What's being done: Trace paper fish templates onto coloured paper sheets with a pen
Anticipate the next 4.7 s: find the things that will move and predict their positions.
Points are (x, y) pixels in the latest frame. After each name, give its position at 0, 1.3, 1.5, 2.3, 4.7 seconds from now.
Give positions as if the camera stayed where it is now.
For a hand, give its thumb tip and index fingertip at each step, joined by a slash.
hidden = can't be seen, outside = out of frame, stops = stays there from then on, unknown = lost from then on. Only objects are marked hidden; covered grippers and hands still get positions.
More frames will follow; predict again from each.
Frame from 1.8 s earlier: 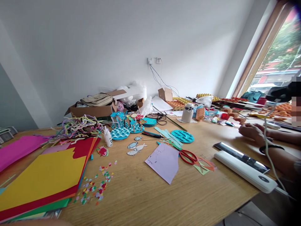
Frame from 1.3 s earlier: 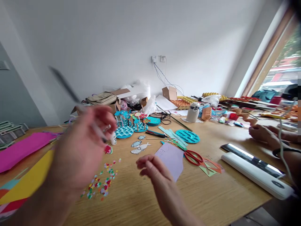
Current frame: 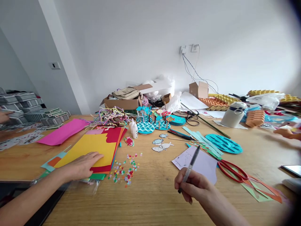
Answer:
pen with black cap: (189, 169) (200, 177) (203, 182) (258, 194) (242, 182)
yellow paper sheet: (89, 149) (95, 129) (97, 122) (171, 172) (203, 201)
right hand: (178, 184)/(179, 184) (183, 188)/(184, 193) (186, 175)/(176, 180) (229, 181)/(220, 182) (229, 184)/(218, 182)

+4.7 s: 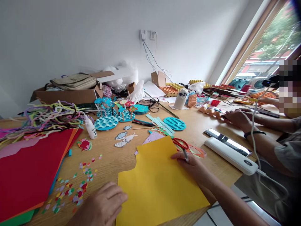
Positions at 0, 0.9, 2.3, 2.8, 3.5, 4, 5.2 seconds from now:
pen with black cap: (185, 154) (144, 156) (148, 146) (148, 147) (148, 146) (150, 139) (136, 161)
yellow paper sheet: (160, 182) (155, 174) (152, 180) stops
wide white paper fish template: (121, 136) (121, 136) (121, 136) (123, 135) (123, 130) (121, 131) (129, 181)
left hand: (116, 204)/(130, 204) (120, 182)/(134, 174) unknown
right hand: (177, 158)/(171, 159) (142, 163)/(138, 166) (146, 149)/(141, 150) (146, 149)/(140, 150) (147, 149)/(141, 150) (147, 143)/(143, 143) (137, 175)/(135, 176)

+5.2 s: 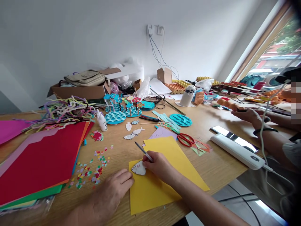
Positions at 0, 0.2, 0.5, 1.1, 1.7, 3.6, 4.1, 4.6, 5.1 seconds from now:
pen with black cap: (144, 152) (142, 154) (140, 156) (138, 158) (159, 145) (154, 161) (168, 160) (150, 170) (148, 174)
left hand: (121, 186)/(135, 187) (120, 185)/(136, 181) (121, 184)/(135, 181) (126, 183)/(136, 183) (131, 179)/(140, 177) (128, 182)/(141, 175) (130, 177)/(140, 176) (132, 178)/(143, 175) (127, 173)/(140, 172)
right hand: (146, 164)/(144, 164) (146, 164)/(144, 165) (146, 164)/(144, 165) (146, 165)/(143, 166) (156, 151)/(160, 159) (163, 206)/(151, 194) (159, 153)/(155, 150) (148, 167)/(144, 166) (146, 170)/(141, 170)

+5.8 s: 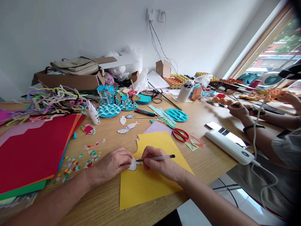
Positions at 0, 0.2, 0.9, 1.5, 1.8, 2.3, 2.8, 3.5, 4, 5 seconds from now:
pen with black cap: (156, 158) (158, 160) (157, 168) (156, 169) (156, 169) (156, 169) (157, 168) (157, 170) (157, 172) (157, 166)
right hand: (146, 161)/(145, 162) (147, 163)/(146, 162) (145, 167)/(143, 167) (144, 167)/(143, 168) (144, 168)/(143, 168) (144, 167)/(143, 168) (145, 168)/(144, 169) (146, 170)/(144, 171) (145, 172)/(144, 173) (145, 167)/(144, 167)

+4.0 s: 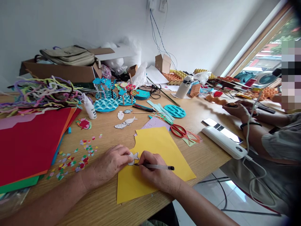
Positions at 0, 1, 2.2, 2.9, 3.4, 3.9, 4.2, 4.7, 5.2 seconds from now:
pen with black cap: (155, 166) (155, 161) (154, 164) (149, 163) (156, 162) (151, 163) (150, 163) (151, 164) (145, 164)
right hand: (143, 167)/(142, 168) (143, 162)/(142, 162) (142, 166)/(142, 168) (138, 166)/(136, 167) (142, 164)/(142, 166) (140, 166)/(137, 167) (140, 166)/(137, 167) (140, 167)/(137, 167) (133, 166)/(131, 167)

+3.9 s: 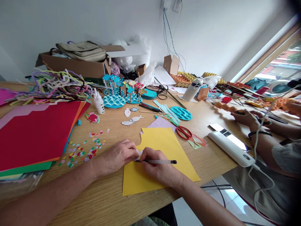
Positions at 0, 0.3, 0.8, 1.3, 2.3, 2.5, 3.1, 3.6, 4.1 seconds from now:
pen with black cap: (157, 161) (156, 161) (157, 162) (151, 162) (153, 153) (154, 154) (156, 159) (152, 159) (151, 160)
left hand: (137, 157)/(139, 160) (136, 156)/(139, 161) (136, 157)/(139, 161) (135, 155)/(135, 162) (136, 157)/(139, 161) (136, 157)/(140, 162) (138, 153)/(138, 160) (134, 154)/(134, 161) (132, 153)/(133, 161)
right hand: (145, 163)/(143, 163) (145, 162)/(143, 163) (146, 163)/(143, 164) (139, 162)/(137, 163) (141, 148)/(138, 148) (140, 148)/(138, 149) (145, 161)/(143, 162) (141, 163)/(138, 163) (140, 162)/(137, 162)

